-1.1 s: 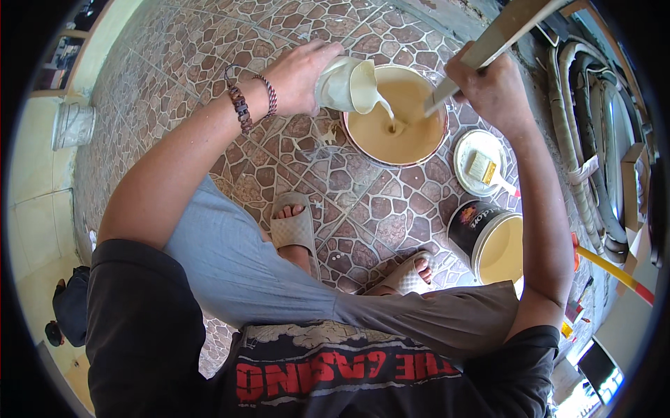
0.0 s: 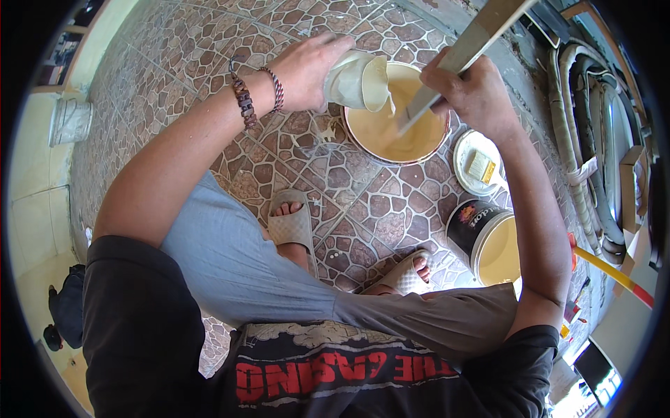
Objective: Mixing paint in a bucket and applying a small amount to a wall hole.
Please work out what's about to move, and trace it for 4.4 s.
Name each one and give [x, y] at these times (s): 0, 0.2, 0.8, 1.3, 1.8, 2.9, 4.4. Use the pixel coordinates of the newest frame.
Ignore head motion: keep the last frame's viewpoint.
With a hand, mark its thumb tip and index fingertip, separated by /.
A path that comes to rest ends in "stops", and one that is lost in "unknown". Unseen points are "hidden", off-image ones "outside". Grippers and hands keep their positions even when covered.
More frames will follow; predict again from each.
translucent plastic cup: [357, 82] [362, 83] [354, 87] [351, 89] [349, 77] [351, 85] [345, 67]
long flat stirring stick: [464, 54] [494, 50] [474, 57] [465, 56] [464, 56] [480, 44] [472, 43]
left hand: [322, 99]/[351, 52] [323, 97]/[353, 53] [315, 100]/[347, 57] [312, 99]/[347, 57] [313, 97]/[342, 48] [312, 102]/[344, 52] [311, 93]/[336, 36]
right hand: [437, 71]/[437, 79] [457, 60]/[457, 65] [447, 72]/[448, 77] [437, 72]/[436, 83] [433, 72]/[431, 76] [447, 66]/[454, 69] [439, 68]/[444, 71]

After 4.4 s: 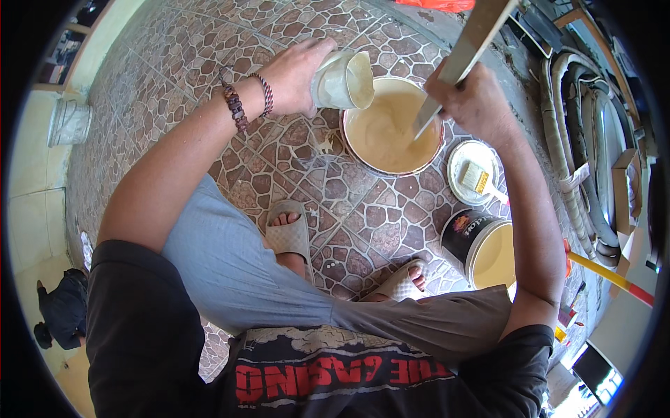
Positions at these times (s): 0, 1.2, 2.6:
right hand: [433, 82]/[438, 85] [438, 78]/[443, 80] [416, 83]/[415, 81]

